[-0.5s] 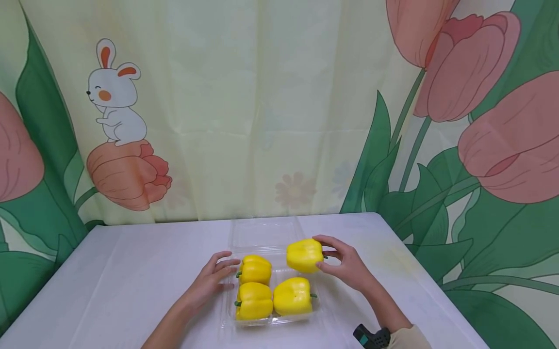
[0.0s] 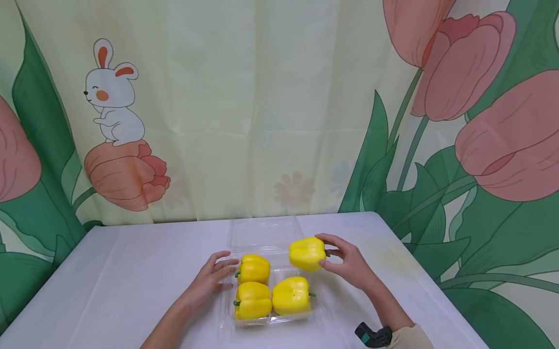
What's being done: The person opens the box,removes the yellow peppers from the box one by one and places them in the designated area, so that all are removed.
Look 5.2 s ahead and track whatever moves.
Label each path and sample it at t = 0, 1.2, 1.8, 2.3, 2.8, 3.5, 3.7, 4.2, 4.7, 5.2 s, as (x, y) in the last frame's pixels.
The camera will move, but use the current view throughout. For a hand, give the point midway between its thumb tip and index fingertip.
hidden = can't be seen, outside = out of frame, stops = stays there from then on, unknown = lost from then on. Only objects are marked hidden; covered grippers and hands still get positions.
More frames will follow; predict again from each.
yellow bell pepper: (307, 254) (317, 250) (319, 251) (320, 251) (323, 249) (327, 248) (327, 249) (328, 249) stops
right hand: (320, 250) (330, 246) (332, 246) (333, 245) (336, 245) (340, 245) (340, 245) (338, 247) stops

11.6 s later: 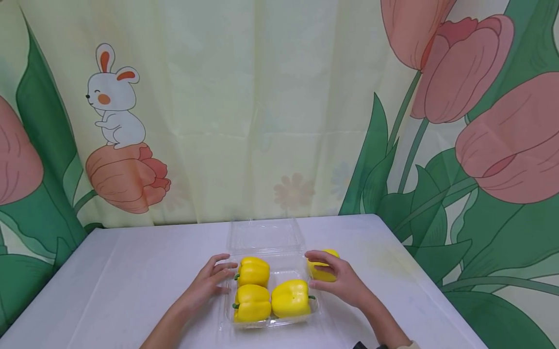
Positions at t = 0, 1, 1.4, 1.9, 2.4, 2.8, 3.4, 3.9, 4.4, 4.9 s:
right hand: (310, 268) (303, 275) (299, 279) (297, 283) (296, 287) (295, 290) (294, 294) stops

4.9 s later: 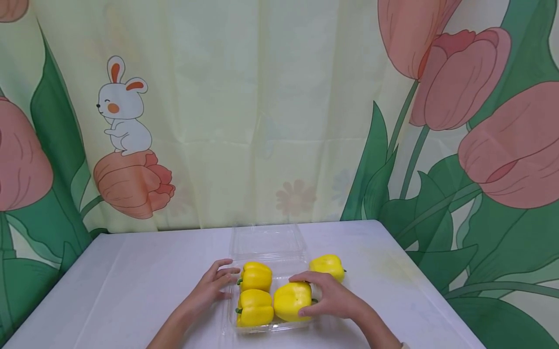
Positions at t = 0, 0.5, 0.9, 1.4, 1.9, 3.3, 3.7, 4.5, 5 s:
yellow bell pepper: (293, 302) (293, 298) (294, 297) (296, 297) (296, 297) (300, 292) (301, 290) (304, 288) (306, 286)
right hand: (296, 298) (297, 293) (297, 292) (299, 291) (301, 291) (305, 287) (306, 284) (309, 282) (312, 280)

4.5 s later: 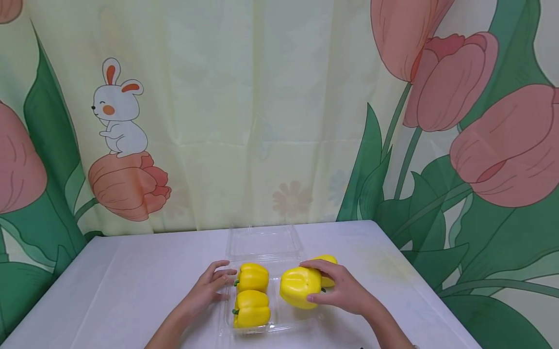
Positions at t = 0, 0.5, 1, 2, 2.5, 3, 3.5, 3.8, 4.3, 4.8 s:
yellow bell pepper: (300, 288) (303, 286) (306, 286) (312, 285) (315, 285) (319, 282) (323, 282) (325, 281) (327, 282) (331, 283)
right hand: (305, 282) (308, 280) (311, 279) (317, 279) (320, 278) (324, 275) (328, 275) (329, 275) (332, 275) (335, 277)

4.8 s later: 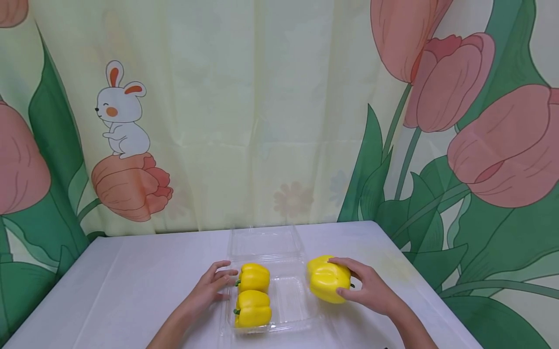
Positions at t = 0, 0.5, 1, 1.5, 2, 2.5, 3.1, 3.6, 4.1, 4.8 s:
yellow bell pepper: (331, 282) (333, 283) (334, 285) (338, 286) (341, 287) (340, 290) (339, 293) (339, 300) stops
right hand: (335, 276) (337, 277) (339, 278) (342, 279) (345, 281) (344, 284) (345, 288) (346, 292) (343, 293) (344, 288)

